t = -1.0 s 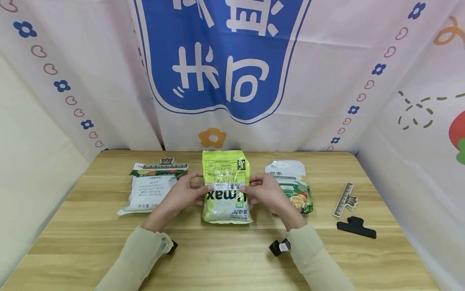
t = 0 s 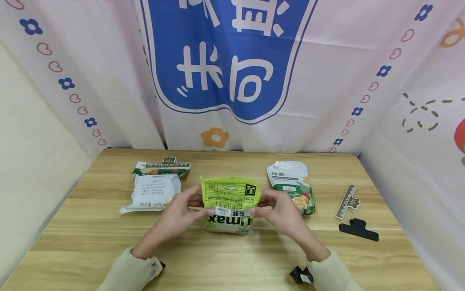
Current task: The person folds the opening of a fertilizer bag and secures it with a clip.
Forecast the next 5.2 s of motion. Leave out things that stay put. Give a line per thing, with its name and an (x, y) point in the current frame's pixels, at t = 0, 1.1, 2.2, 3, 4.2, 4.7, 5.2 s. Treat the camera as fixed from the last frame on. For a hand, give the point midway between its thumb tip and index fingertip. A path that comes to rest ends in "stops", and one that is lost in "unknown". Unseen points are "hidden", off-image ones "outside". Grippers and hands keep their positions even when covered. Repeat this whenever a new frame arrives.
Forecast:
lime-green Umax fertilizer bag: (230, 207) (228, 211) (229, 216) stops
right hand: (245, 209) (241, 196) (243, 203) (245, 197) (245, 201) (232, 198) (231, 202)

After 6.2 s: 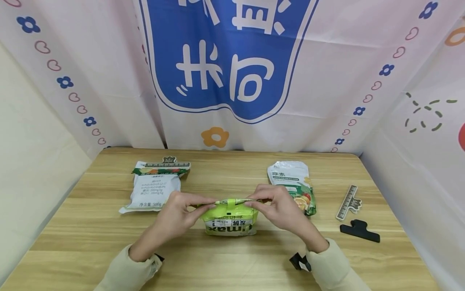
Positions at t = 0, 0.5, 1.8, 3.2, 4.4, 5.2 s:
left hand: (209, 205) (206, 205) (202, 207) (203, 208) (202, 221) (202, 222)
right hand: (238, 205) (239, 205) (246, 200) (336, 183) (346, 205) (344, 202)

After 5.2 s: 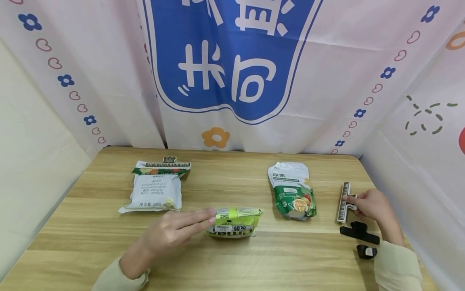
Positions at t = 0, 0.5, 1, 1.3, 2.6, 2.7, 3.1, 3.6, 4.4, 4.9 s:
white piano-key patterned clip: (344, 202) (343, 192) (336, 190) (331, 189) (291, 192) (288, 193) (278, 203) (264, 212) (248, 217) (241, 216)
right hand: (344, 204) (341, 187) (330, 185) (325, 182) (287, 197) (285, 198) (272, 208) (259, 216) (245, 226) (233, 223)

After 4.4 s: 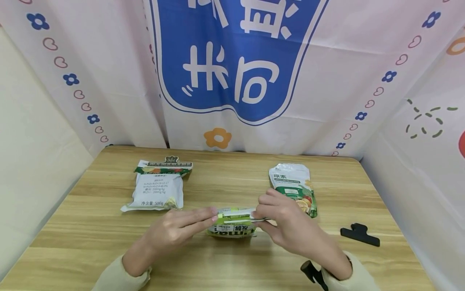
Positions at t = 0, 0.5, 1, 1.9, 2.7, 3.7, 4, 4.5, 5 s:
lime-green Umax fertilizer bag: (234, 224) (232, 225) (232, 224) (232, 224) (231, 222) (231, 220) (231, 221) (232, 209) (234, 195)
white piano-key patterned clip: (251, 216) (244, 215) (245, 214) (245, 214) (245, 210) (245, 202) (246, 200) (246, 184) (245, 170)
left hand: (206, 221) (204, 220) (202, 220) (202, 219) (207, 210) (214, 221) (214, 222) (210, 212) (214, 187)
right hand: (247, 225) (236, 223) (234, 221) (245, 217) (240, 224) (242, 220) (242, 220) (244, 213) (242, 198)

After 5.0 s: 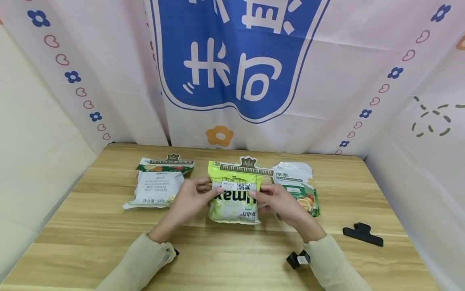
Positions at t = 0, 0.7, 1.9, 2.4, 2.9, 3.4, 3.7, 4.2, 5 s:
left hand: (215, 185) (212, 177) (214, 180) (213, 184) (206, 172) (215, 171) (231, 176) (240, 170) (263, 173)
right hand: (243, 197) (235, 188) (237, 188) (241, 186) (241, 186) (248, 182) (259, 183) (285, 180) (307, 183)

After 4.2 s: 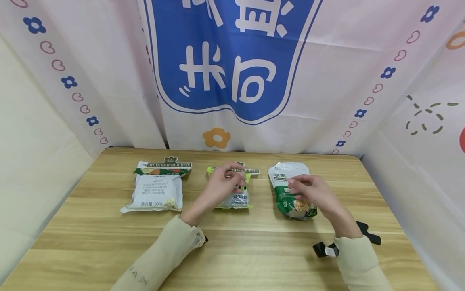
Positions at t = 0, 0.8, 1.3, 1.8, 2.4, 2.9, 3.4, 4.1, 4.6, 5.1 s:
white and green urea fertilizer bag: (292, 191) (292, 191) (292, 191) (292, 191) (291, 189) (288, 184) (281, 182) (262, 190) (251, 205) (247, 216)
left hand: (237, 171) (260, 174) (268, 182) (272, 186) (273, 187) (269, 181) (260, 178) (238, 188) (228, 201) (225, 208)
right hand: (282, 180) (305, 183) (304, 186) (299, 192) (300, 191) (298, 184) (290, 181) (270, 191) (261, 203) (257, 210)

